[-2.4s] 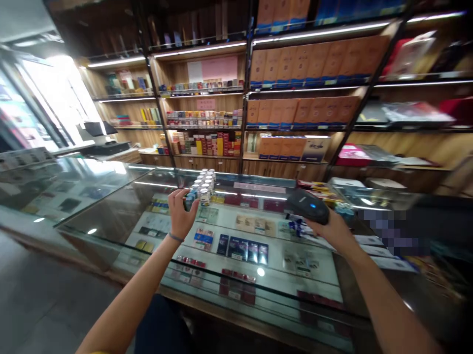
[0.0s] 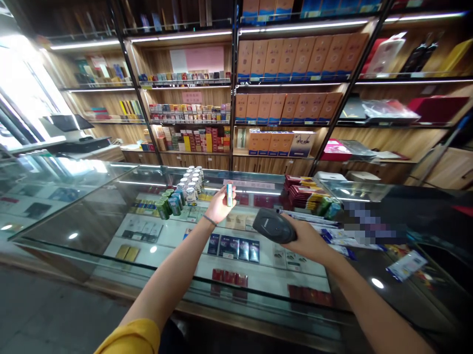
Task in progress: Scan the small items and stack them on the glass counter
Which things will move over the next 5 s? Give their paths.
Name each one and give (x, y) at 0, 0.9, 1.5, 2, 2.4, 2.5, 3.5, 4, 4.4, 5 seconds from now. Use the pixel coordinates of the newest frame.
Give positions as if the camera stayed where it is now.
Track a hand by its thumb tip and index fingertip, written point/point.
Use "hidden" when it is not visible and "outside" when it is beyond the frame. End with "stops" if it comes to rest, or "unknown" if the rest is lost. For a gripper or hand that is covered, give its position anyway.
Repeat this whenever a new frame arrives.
black barcode scanner: (274, 226) (282, 217) (283, 217) (282, 218) (282, 218) (282, 217) (385, 198) (379, 197) (373, 192) (289, 212)
blue mint tin: (230, 195) (203, 199) (171, 207) (169, 211) (173, 207) stops
blue mint tin: hidden hidden hidden hidden hidden hidden hidden (332, 201) (309, 195) (231, 195)
left hand: (229, 188)/(232, 182) (205, 197)/(200, 189) (180, 213)/(170, 208) (174, 220)/(168, 209) (177, 215)/(172, 203) (177, 214)/(171, 203) (322, 211)/(332, 199) (331, 216)/(342, 208) (309, 197)/(307, 183) (227, 187)/(227, 181)
right hand: (281, 239)/(271, 222) (285, 230)/(281, 210) (285, 230)/(281, 211) (285, 231)/(280, 212) (285, 230)/(281, 211) (285, 231)/(281, 211) (371, 210)/(379, 214) (369, 209)/(374, 213) (358, 206)/(366, 214) (290, 225)/(285, 210)

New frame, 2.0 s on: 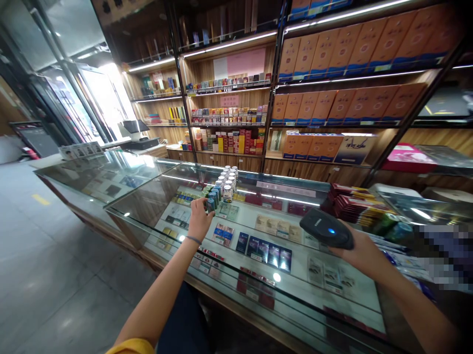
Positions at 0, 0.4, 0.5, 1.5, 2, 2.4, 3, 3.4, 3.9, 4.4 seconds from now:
black barcode scanner: (326, 229) (326, 229) (326, 228) outside outside outside (336, 223) (308, 236) (315, 232) (320, 229)
blue mint tin: hidden hidden hidden hidden (403, 220) (369, 208) (268, 197) (264, 195) (265, 197) (230, 190)
left hand: (212, 212)/(209, 202) (214, 208)/(211, 197) (215, 208)/(211, 197) (383, 230)/(400, 217) (396, 238)/(415, 230) (365, 209)/(363, 194) (264, 188)/(265, 183) (262, 189)/(264, 181) (261, 188)/(264, 186) (238, 192)/(227, 182)
right hand: (328, 243)/(324, 222) (328, 243)/(324, 221) (329, 244)/(324, 221) (470, 238)/outside (465, 237)/outside (446, 230)/(459, 243) (337, 238)/(332, 221) (315, 251)/(306, 231) (319, 247)/(312, 226) (323, 244)/(318, 220)

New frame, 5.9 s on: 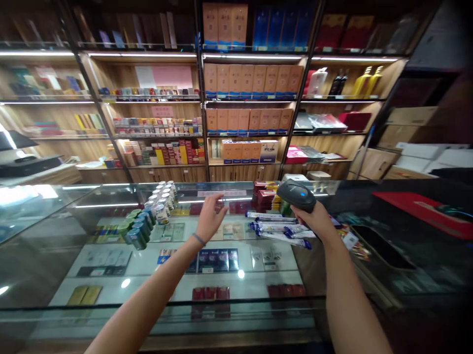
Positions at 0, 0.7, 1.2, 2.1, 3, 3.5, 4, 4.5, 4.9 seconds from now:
black barcode scanner: (296, 196) (311, 194) (303, 193) (247, 228) (248, 224) (248, 221) (248, 222) (282, 207) (312, 195)
green mint tin: hidden (285, 202) (266, 197) (203, 205) (112, 228) (119, 238) (121, 238) stops
left hand: (227, 207)/(225, 196) (288, 210)/(289, 200) (262, 192)/(259, 184) (199, 198)/(205, 194) (121, 227)/(107, 220) (127, 239)/(115, 236) (126, 245)/(119, 233) (158, 220)/(154, 211) (264, 203)/(264, 191)
right hand: (290, 207)/(297, 211) (306, 205)/(309, 204) (298, 204)/(299, 198) (252, 239)/(244, 224) unknown

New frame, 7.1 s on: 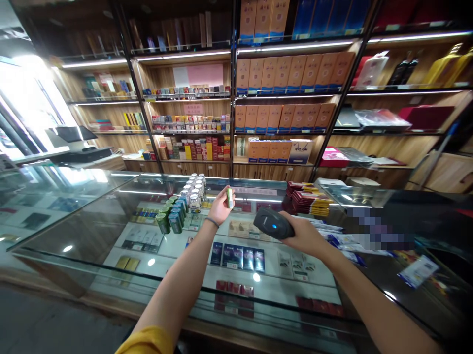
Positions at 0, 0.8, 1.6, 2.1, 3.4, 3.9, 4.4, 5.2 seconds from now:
black barcode scanner: (273, 224) (276, 220) (276, 220) (276, 220) (282, 213) (354, 191) (359, 192) (294, 204)
green mint tin: (230, 198) (209, 198) (159, 224) (159, 225) hidden (163, 223) stops
red and yellow snack packet: hidden hidden hidden hidden hidden hidden (308, 194) (243, 189)
left hand: (228, 192)/(229, 186) (212, 195)/(205, 186) (167, 229)/(155, 219) (164, 234)/(155, 226) (172, 206)/(163, 195) (285, 202)/(290, 195) (303, 203)/(310, 198) (236, 194)/(235, 192)
right hand: (280, 237)/(273, 221) (282, 232)/(275, 212) (281, 232)/(276, 213) (281, 232)/(276, 213) (287, 227)/(282, 206) (348, 204)/(350, 203) (353, 206)/(357, 206) (294, 215)/(293, 204)

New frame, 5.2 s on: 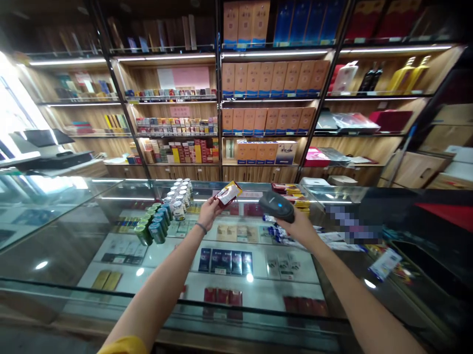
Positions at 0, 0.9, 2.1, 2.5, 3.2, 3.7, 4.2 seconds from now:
black barcode scanner: (276, 206) (268, 214) (284, 205) (285, 205) (305, 194) (327, 189) (326, 190)
red and yellow snack packet: (228, 194) (224, 193) (205, 189) (209, 195) (205, 193) stops
left hand: (221, 199)/(221, 196) (216, 199)/(215, 195) (204, 189)/(207, 189) (204, 195)/(206, 195) (221, 200)/(222, 192) (288, 204)/(297, 199) (290, 201)/(293, 201)
right hand: (276, 218)/(276, 207) (268, 227)/(267, 210) (279, 217)/(280, 215) (280, 216)/(280, 211) (296, 203)/(301, 210) (319, 198)/(322, 200) (318, 198)/(320, 197)

